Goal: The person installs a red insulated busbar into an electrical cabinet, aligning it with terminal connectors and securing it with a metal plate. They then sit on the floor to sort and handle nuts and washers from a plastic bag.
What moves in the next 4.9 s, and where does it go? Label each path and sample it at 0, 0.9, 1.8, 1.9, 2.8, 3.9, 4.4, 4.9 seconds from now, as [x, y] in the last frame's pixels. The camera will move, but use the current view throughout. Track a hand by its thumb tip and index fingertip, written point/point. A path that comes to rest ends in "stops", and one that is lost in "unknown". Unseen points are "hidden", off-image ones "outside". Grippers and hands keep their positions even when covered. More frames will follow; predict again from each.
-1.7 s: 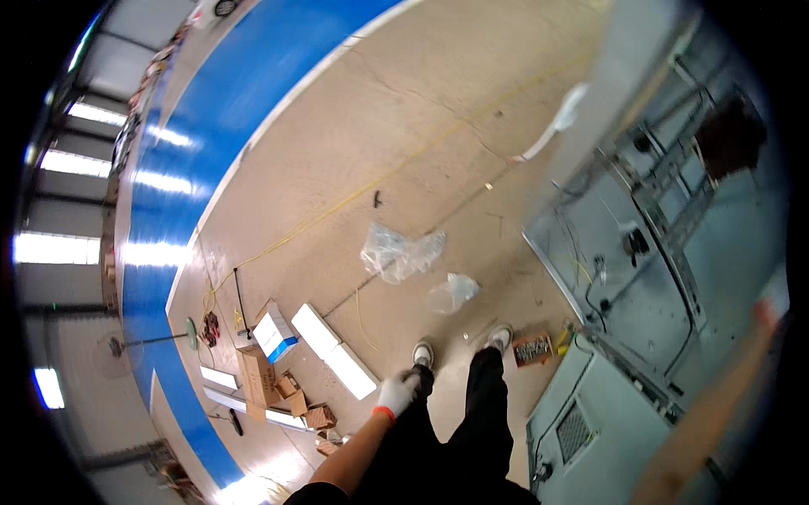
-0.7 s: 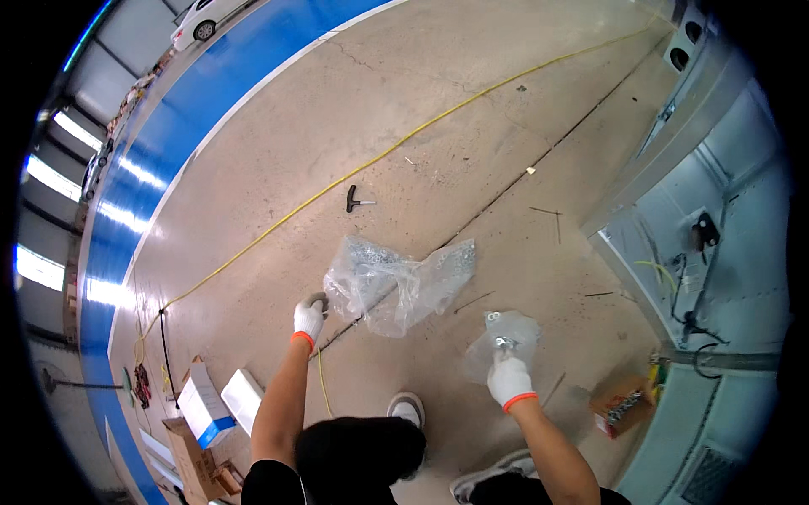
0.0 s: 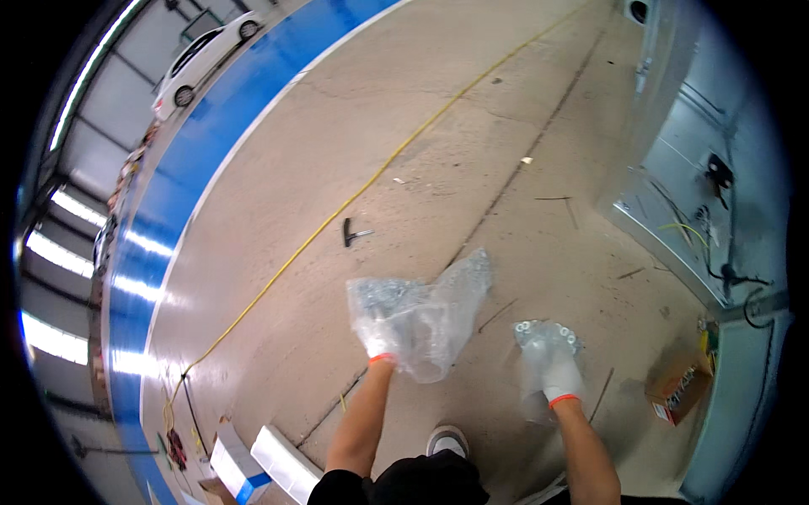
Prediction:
small clear bag of flat washers: [546, 364] [552, 369] [552, 369] [552, 369] [552, 369] [552, 369] [564, 360] [565, 366]
steel bolt: hidden hidden hidden [633, 385] [490, 408] [504, 424] [521, 424] [521, 424]
left hand: [387, 312]/[385, 305] [374, 332]/[365, 324] [411, 378]/[416, 368] [455, 381]/[462, 366] [492, 382]/[502, 392] [490, 408]/[486, 410] [530, 377]/[529, 389] [467, 403]/[470, 399]
right hand: [549, 354]/[554, 337] [651, 390]/[642, 391] [688, 365]/[677, 380] [648, 375]/[641, 377] [499, 407]/[493, 400] [500, 429]/[507, 431] [548, 429]/[561, 423] [564, 424]/[570, 423]

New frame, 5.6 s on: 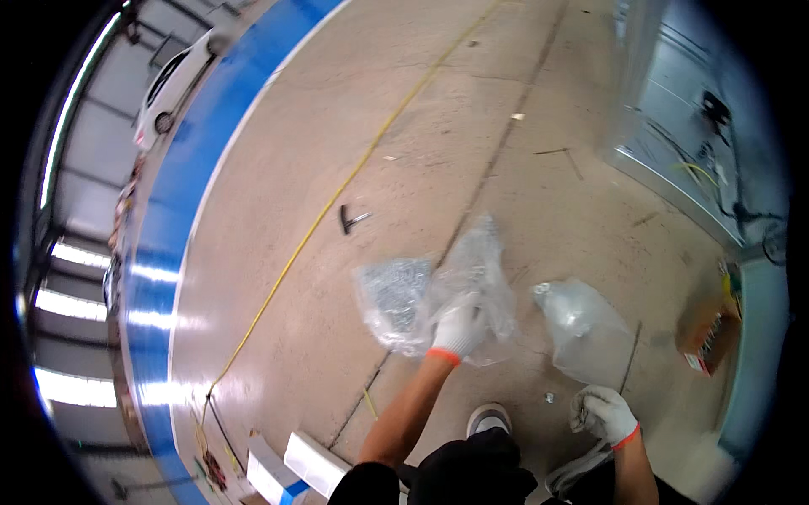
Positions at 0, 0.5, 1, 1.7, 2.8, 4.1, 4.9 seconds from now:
cardboard box of bolts: [708, 337] [710, 319] [626, 297] [608, 299] stops
long clear bag of nuts: [470, 290] [451, 294] stops
steel bolt: hidden hidden hidden hidden hidden [583, 349] [559, 345]
left hand: [479, 316]/[477, 294] [450, 393]/[456, 386] [476, 401]/[481, 395] [484, 392]/[490, 384] [556, 340]/[560, 347] [533, 337]/[541, 355] [544, 341]/[550, 344]
right hand: [585, 401]/[576, 401] [698, 317]/[701, 327] [617, 311]/[615, 309] [597, 298]/[600, 295] [595, 299]/[603, 296] [579, 350]/[565, 348] [574, 349]/[560, 342]

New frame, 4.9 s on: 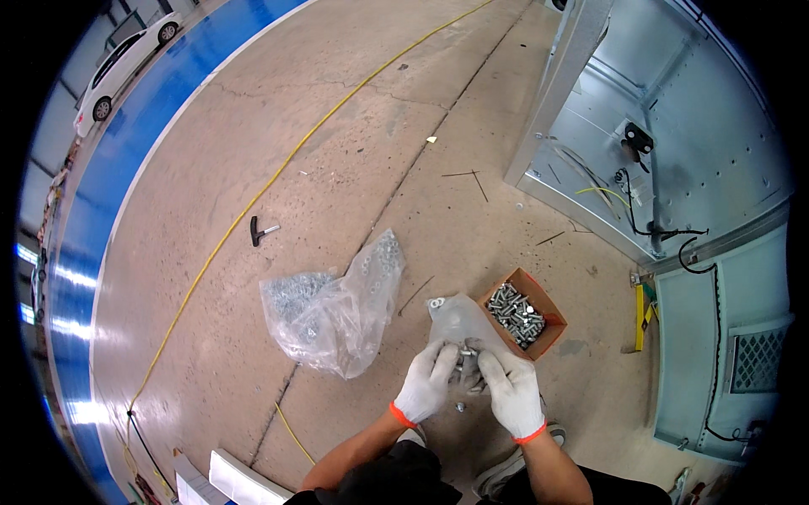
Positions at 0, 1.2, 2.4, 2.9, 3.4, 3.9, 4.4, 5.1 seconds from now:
small clear bag of flat washers: [460, 323] [460, 323] [460, 323] [460, 323] [460, 323] [460, 323] [460, 323] [462, 345]
steel bolt: [456, 367] [453, 385] hidden hidden hidden hidden hidden hidden
steel bolt: [469, 353] [472, 373] [470, 349] [469, 353] hidden hidden hidden hidden
left hand: [455, 350]/[461, 354] [459, 353]/[465, 385] [455, 344]/[471, 355] [457, 348]/[475, 358] [454, 350]/[467, 351] [465, 350]/[473, 338] [432, 408]/[426, 400] [439, 397]/[437, 390]
right hand: [484, 357]/[470, 351] [486, 372]/[481, 356] [470, 375]/[473, 363] [475, 379]/[482, 367] [472, 377]/[470, 356] [476, 383]/[482, 366] [483, 413]/[485, 406] [452, 397]/[453, 391]

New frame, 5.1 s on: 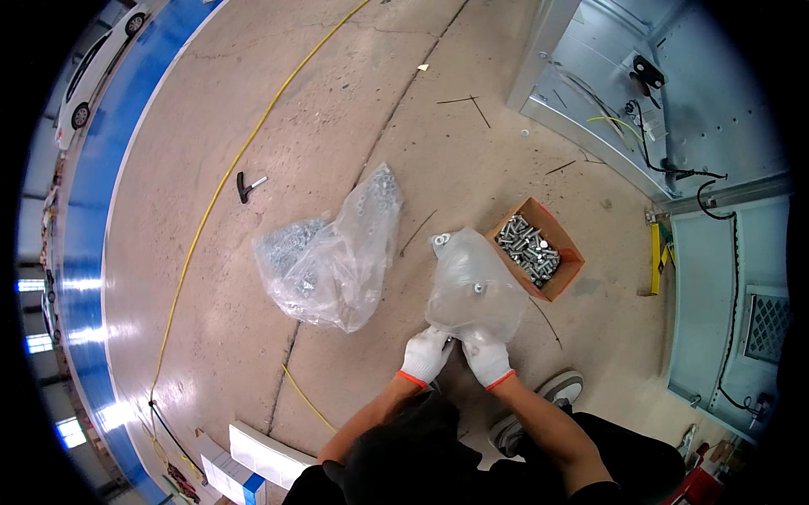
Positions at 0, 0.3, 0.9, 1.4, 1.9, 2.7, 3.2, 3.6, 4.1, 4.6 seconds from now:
small clear bag of flat washers: [473, 285] [478, 287] [475, 279] [450, 281] [446, 286] [440, 278] [443, 281] [441, 292] stops
long clear bag of nuts: [358, 249] [358, 249] [358, 249] [358, 249] [358, 249] [358, 249] [358, 249] [358, 249] [364, 246] [381, 244]
handful of nuts and washers: hidden hidden hidden hidden [472, 359] [477, 345] [473, 342] [448, 345] hidden hidden
left hand: [451, 343]/[449, 335] [450, 351]/[446, 341] [466, 294]/[466, 284] [462, 280]/[459, 265] [435, 324]/[440, 328] [437, 283]/[432, 273] [444, 303]/[441, 297] [433, 357]/[428, 346] [355, 255]/[356, 245] [392, 235]/[389, 224]
right hand: [465, 342]/[465, 335] [473, 351]/[482, 337] [486, 324]/[492, 320] [515, 326]/[510, 323] [484, 348]/[465, 355] [490, 321]/[464, 326] [486, 321]/[458, 324] [462, 333]/[444, 332] [454, 341]/[465, 360] [477, 353]/[478, 371]

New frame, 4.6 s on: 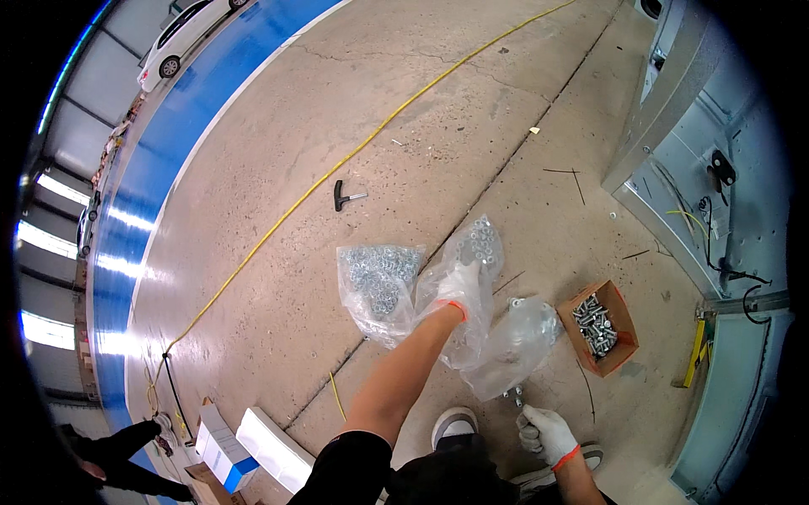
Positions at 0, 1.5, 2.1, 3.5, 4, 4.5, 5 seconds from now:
long clear bag of nuts: [463, 288] [444, 298] [441, 306] [444, 300] stops
handful of nuts and washers: hidden hidden [520, 416] [554, 424] [555, 404] [555, 397] [546, 398]
left hand: [475, 283]/[474, 271] [463, 286]/[453, 274] [406, 353]/[415, 349] [394, 296]/[385, 286] [378, 303]/[370, 292] [372, 301]/[360, 290] [362, 339]/[358, 334]
right hand: [527, 409]/[522, 425] [531, 405]/[520, 421] [523, 388]/[505, 403] [562, 395]/[550, 406] [594, 376]/[532, 367] [561, 381]/[536, 365] [542, 390]/[532, 371]

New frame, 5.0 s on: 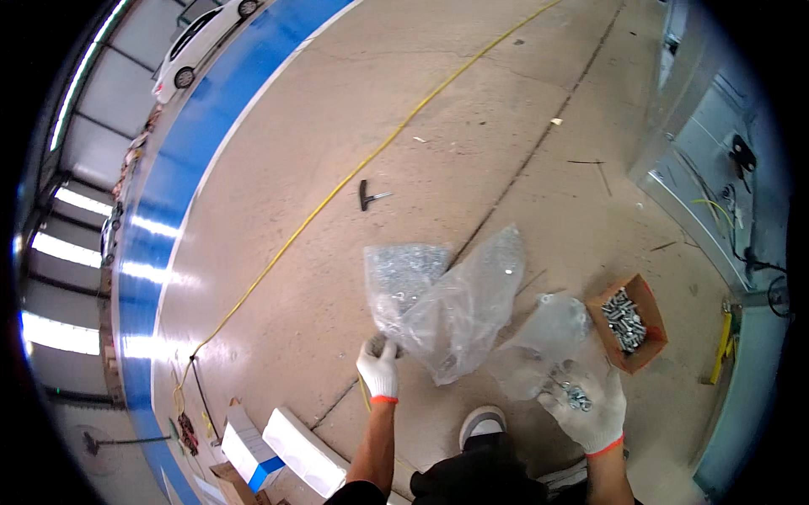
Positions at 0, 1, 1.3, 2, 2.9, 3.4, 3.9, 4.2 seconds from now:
small clear bag of flat washers: [541, 341] [541, 341] [541, 341] [541, 341] [541, 341] [588, 290] [586, 208] [586, 208]
handful of nuts and washers: [575, 396] [526, 391] [536, 393] [697, 408] hidden hidden hidden hidden
left hand: [391, 339]/[387, 335] [504, 397]/[503, 383] [479, 382]/[479, 376] [525, 352]/[529, 347] [473, 400]/[470, 405] [578, 287]/[578, 306] [542, 323]/[543, 327] [544, 410]/[549, 390]
right hand: [572, 388]/[561, 369] [499, 406]/[497, 377] [561, 362]/[522, 354] [713, 396]/[699, 368] [653, 381]/[646, 405] [655, 392]/[656, 422] [639, 401]/[626, 409] [629, 397]/[620, 404]

